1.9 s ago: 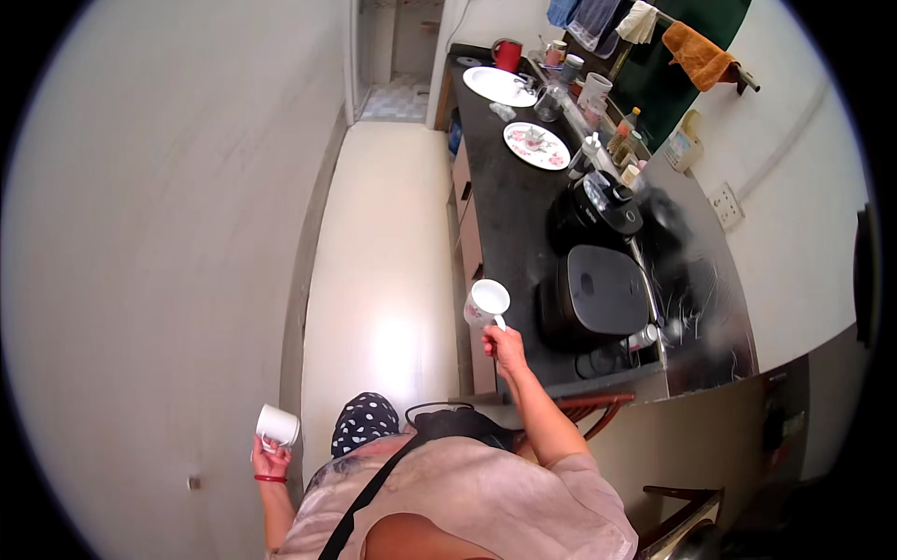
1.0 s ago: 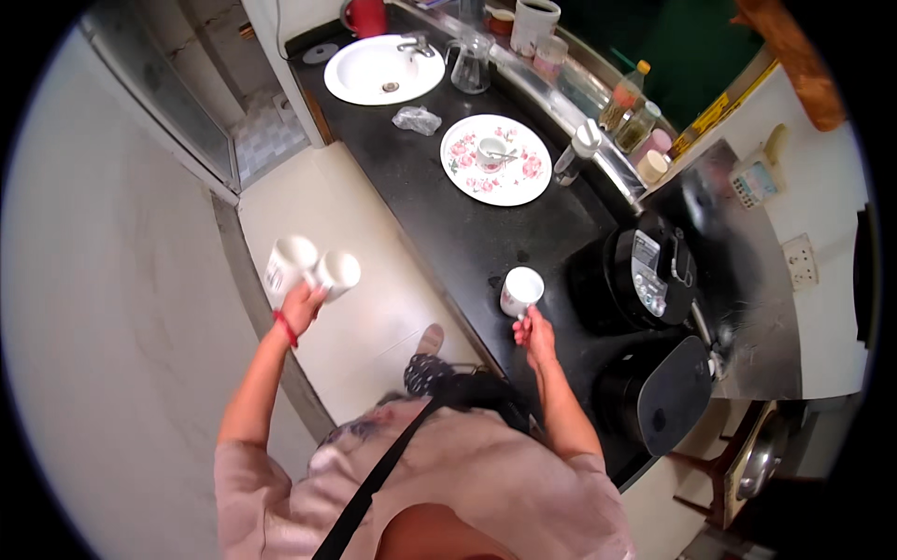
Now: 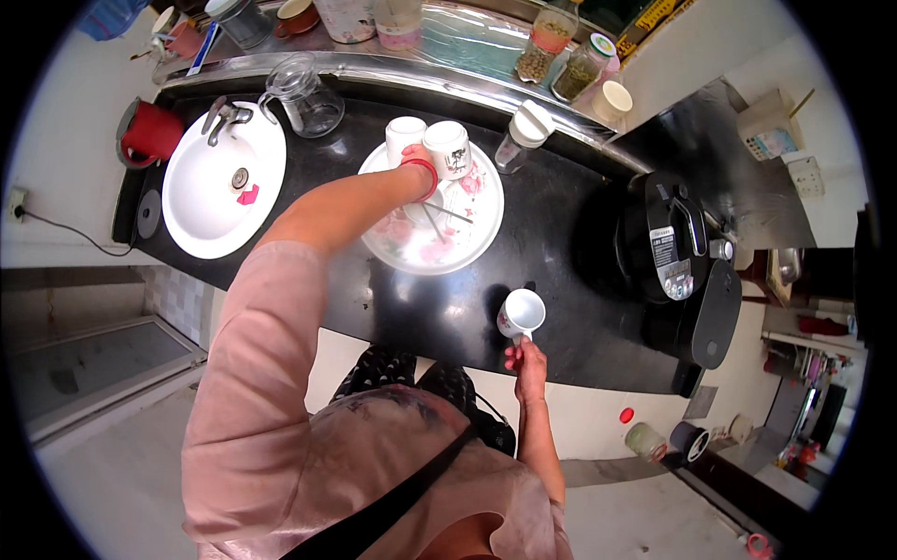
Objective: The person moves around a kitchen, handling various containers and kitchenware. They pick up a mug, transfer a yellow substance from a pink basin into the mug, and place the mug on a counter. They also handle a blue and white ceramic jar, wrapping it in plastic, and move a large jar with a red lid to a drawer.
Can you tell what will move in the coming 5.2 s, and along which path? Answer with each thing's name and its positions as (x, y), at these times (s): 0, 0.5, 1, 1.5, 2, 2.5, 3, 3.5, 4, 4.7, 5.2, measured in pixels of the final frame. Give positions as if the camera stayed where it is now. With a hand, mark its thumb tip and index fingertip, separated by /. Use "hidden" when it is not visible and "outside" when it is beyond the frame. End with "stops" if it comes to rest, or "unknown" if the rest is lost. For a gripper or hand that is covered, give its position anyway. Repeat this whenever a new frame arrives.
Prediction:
white mug with dark print: (447, 150) (462, 154) (477, 165) (472, 152) (461, 153) (461, 153) (461, 153) (461, 153) hidden hidden hidden
white mug with pink flower print: (521, 314) (492, 259) (486, 212) (484, 189) (479, 190) (479, 190) (479, 190) (479, 190) hidden hidden hidden
left hand: (403, 187)/(410, 175) (433, 189)/(438, 180) (439, 192)/(439, 185) (435, 192)/(436, 185) (438, 194)/(441, 193) (428, 304)/(430, 303) (553, 402)/(555, 402) (657, 410)/(658, 411) (700, 411)/(700, 412) (683, 364)/(679, 363) (740, 384)/(738, 384)
right hand: (526, 338)/(518, 353) (491, 292)/(489, 302) (481, 253)/(488, 253) (481, 233)/(482, 225) (485, 270)/(491, 258) (503, 350)/(492, 334) (569, 454)/(572, 449) (575, 470)/(574, 470) (557, 491)/(553, 489) (669, 472)/(666, 472) (678, 465)/(676, 466)

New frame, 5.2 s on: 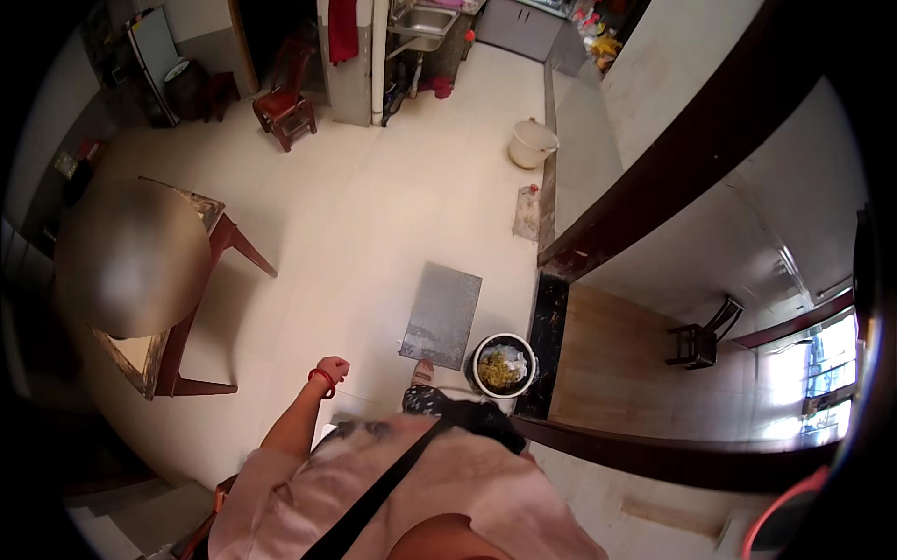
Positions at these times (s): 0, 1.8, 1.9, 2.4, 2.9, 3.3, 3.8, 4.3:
left hand: (348, 367)/(348, 371) (413, 157)/(410, 160) (430, 121)/(427, 124) (466, 65)/(466, 68) (467, 17)/(467, 19) (443, 1)/(437, 5) stops
right hand: (505, 464)/(505, 469) (540, 119)/(540, 123) (543, 117)/(543, 121) (553, 93)/(553, 96) (506, 26)/(505, 28) outside outside (433, 4)/(433, 6)

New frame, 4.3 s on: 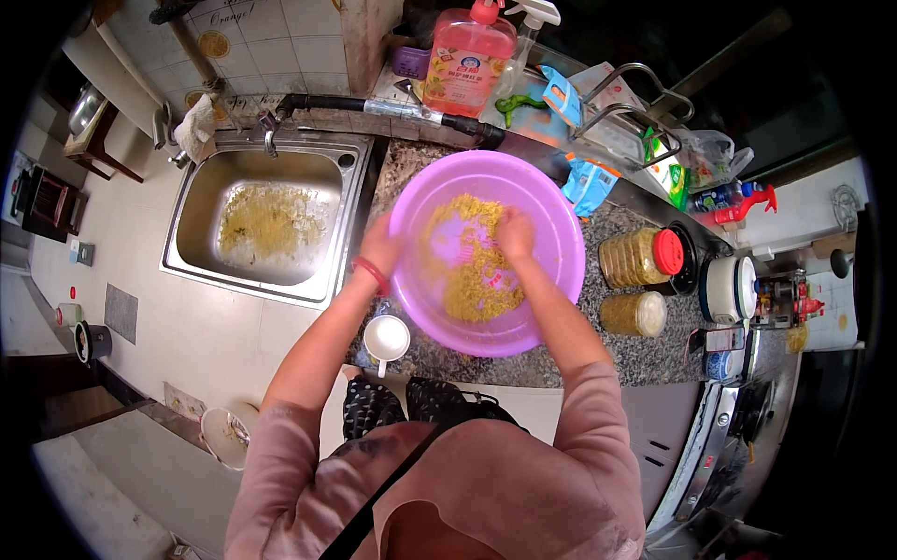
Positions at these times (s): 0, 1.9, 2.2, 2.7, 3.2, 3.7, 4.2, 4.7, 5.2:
white mug with red heart print: (385, 339) (385, 339) (385, 339) (385, 339) (388, 338) (254, 251) (286, 242) (457, 282) (470, 262)
chopped yellow food: (476, 260) (471, 292) (451, 273) (437, 283) (437, 276) (438, 276) (467, 276) (526, 247) (500, 267)
left hand: (403, 234)/(403, 213) (403, 232)/(397, 219) (408, 231)/(401, 221) (373, 265)/(360, 259) (380, 355)/(389, 371) (274, 285)/(264, 293) (286, 267)/(284, 283) (431, 283)/(420, 308) (459, 269)/(454, 295)
right hand: (492, 223)/(492, 227) (492, 267)/(509, 268) (427, 279)/(449, 262) (427, 281)/(447, 259) (438, 286)/(439, 259) (441, 284)/(440, 260) (471, 254)/(464, 242) (559, 220)/(531, 208) (492, 251)/(499, 241)

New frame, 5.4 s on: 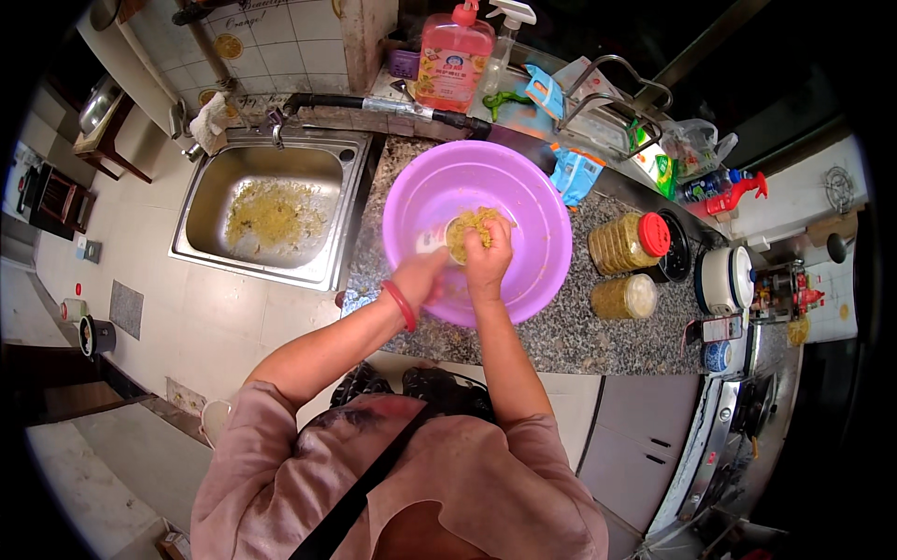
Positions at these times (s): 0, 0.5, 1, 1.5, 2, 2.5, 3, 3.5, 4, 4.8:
white mug with red heart print: (453, 238) (451, 240) (471, 247) (473, 246) (391, 227) (364, 212) (359, 214) (362, 214) (366, 216) (414, 219)
chopped yellow food: (472, 231) (473, 239) (478, 242) (435, 234) (388, 227) (365, 213) (359, 215) (364, 214) (369, 217) (424, 217)
left hand: (445, 247)/(440, 271) (452, 248)/(446, 271) (457, 257)/(445, 278) (455, 259)/(437, 278) (369, 249)/(383, 262) (356, 242)/(365, 269) (357, 243)/(377, 257) (364, 241)/(375, 266) (367, 245)/(381, 263) (412, 234)/(409, 265)
right hand: (472, 229)/(480, 218) (471, 250)/(481, 226) (478, 260)/(468, 247) (485, 266)/(465, 250) (490, 244)/(487, 243) (485, 247)/(485, 248) (432, 228)/(432, 231) (456, 258)/(461, 261) (425, 269)/(429, 266) (433, 210)/(429, 196)

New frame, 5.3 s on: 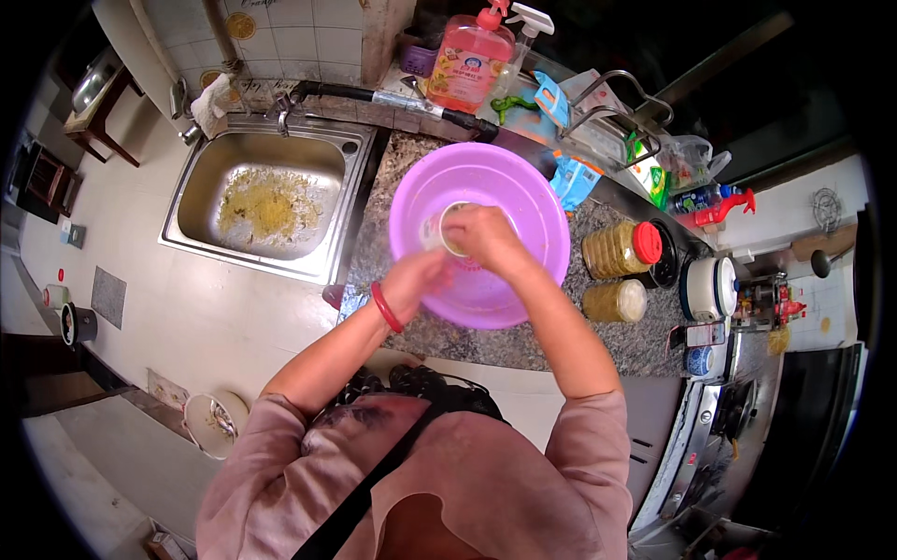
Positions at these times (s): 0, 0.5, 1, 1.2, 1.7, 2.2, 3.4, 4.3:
white mug with red heart print: (450, 230) (368, 201) (370, 207) (374, 208) (372, 208) (373, 209) (369, 203) (336, 256)
chopped yellow food: (401, 208) (367, 202) (370, 208) (373, 208) (372, 206) (372, 207) (369, 202) hidden
left hand: (437, 245)/(427, 273) (361, 230)/(369, 260) (369, 237)/(387, 236) (369, 237)/(388, 235) (369, 237)/(390, 237) (370, 236)/(386, 244) (359, 227)/(371, 251) (336, 275)/(329, 304)
right hand: (455, 228)/(450, 228) (458, 263)/(457, 261) (414, 253)/(413, 256) (443, 283)/(445, 286) (516, 271)/(516, 269) (442, 262)/(435, 261) (463, 288)/(465, 287) (344, 254)/(339, 253)

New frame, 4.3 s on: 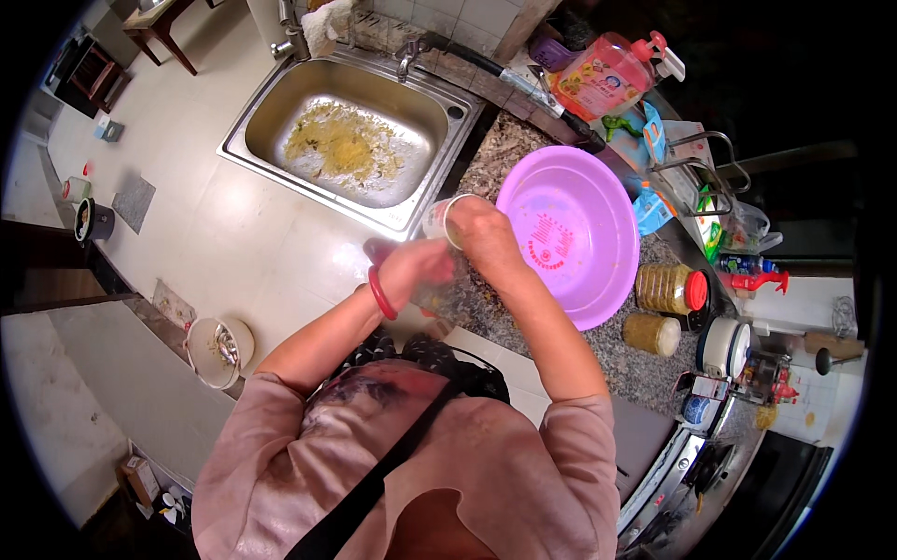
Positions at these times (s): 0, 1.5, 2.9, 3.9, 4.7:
white mug with red heart print: (444, 220) (214, 318) (170, 226) (170, 209) (159, 218)
chopped yellow food: hidden (213, 319) (169, 225) (167, 208) (156, 217)
small metal tap: (406, 57) (406, 57) (417, 52) (428, 60) (425, 65)
left hand: (438, 238)/(423, 266) (212, 345)/(223, 373) (161, 245)/(158, 267) (158, 228)/(153, 247) (146, 237)/(146, 256)
right hand: (455, 220)/(449, 218) (545, 195)/(544, 191) (417, 66)/(427, 71) (447, 72)/(449, 77) (440, 111)/(429, 120)

